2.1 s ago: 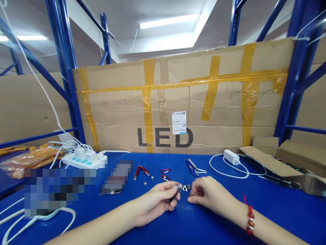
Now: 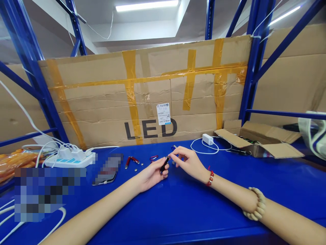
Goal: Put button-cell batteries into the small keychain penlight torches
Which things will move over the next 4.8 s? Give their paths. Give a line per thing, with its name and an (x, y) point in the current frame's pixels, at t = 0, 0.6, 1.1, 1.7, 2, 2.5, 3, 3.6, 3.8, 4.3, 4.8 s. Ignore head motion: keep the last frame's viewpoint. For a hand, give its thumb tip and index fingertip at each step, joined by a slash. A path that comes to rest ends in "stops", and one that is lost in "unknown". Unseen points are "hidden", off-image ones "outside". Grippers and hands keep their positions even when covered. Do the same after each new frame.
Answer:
silver penlight head cap: hidden hidden hidden hidden (172, 166) (171, 167) (170, 159) (170, 162) (172, 165) (173, 170) (170, 167)
left hand: (166, 158)/(168, 161) (165, 157)/(169, 160) (166, 158)/(170, 161) (169, 159)/(169, 163) (169, 160)/(170, 165) (169, 160)/(170, 165) (168, 159)/(168, 162) (170, 163)/(171, 165) (172, 164)/(173, 168) (172, 171)/(172, 173) (171, 168)/(173, 165)
right hand: (171, 154)/(169, 158) (174, 167)/(173, 168) (172, 169)/(171, 168) (172, 172)/(172, 169) (172, 169)/(171, 170) (171, 169)/(169, 170) (171, 156)/(170, 158) (170, 160)/(170, 162) (172, 166)/(175, 167) (173, 173)/(175, 174) (170, 168)/(174, 170)

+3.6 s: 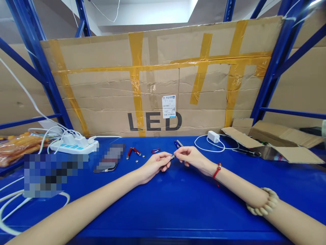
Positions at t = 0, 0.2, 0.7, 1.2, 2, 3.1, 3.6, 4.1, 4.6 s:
silver penlight head cap: (173, 157) (175, 160) (175, 165) (173, 161) (171, 157) (173, 162) (172, 160) stops
left hand: (173, 157)/(174, 159) (175, 159)/(176, 162) (175, 166)/(174, 168) (174, 162)/(176, 160) (172, 159)/(175, 158) (173, 163)/(173, 164) (173, 162)/(173, 162) (175, 164)/(171, 164) (175, 161)/(172, 164)
right hand: (173, 154)/(173, 156) (175, 160)/(177, 162) (175, 168)/(177, 169) (172, 162)/(176, 165) (172, 156)/(175, 158) (172, 161)/(179, 164) (171, 159)/(180, 162) (170, 158)/(176, 163) (169, 158)/(176, 163)

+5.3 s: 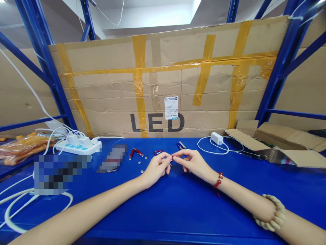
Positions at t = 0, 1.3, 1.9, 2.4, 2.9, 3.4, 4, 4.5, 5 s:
black penlight torch body: (166, 160) (168, 164) (169, 165) (169, 165) (169, 166) stops
silver penlight head cap: (172, 158) (172, 160) (172, 161) (172, 161) (172, 162) stops
left hand: (174, 155)/(173, 162) (173, 156)/(173, 167) (172, 156)/(175, 167) (173, 157)/(175, 167) (173, 158)/(175, 168) (172, 157)/(174, 168) (173, 158)/(174, 168) stops
right hand: (173, 158)/(171, 158) (172, 160)/(172, 161) (173, 159)/(172, 161) (172, 160)/(173, 162) (172, 161)/(172, 162) (172, 161)/(172, 163) stops

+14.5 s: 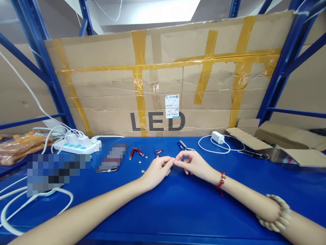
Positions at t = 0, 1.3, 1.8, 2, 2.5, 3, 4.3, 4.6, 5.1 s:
black penlight torch body: (170, 165) (168, 165) (169, 166) (169, 166) (171, 170) stops
left hand: (176, 159)/(173, 170) (172, 168)/(177, 168) (172, 169)/(177, 169) (173, 169)/(178, 169) (173, 173)/(179, 173) stops

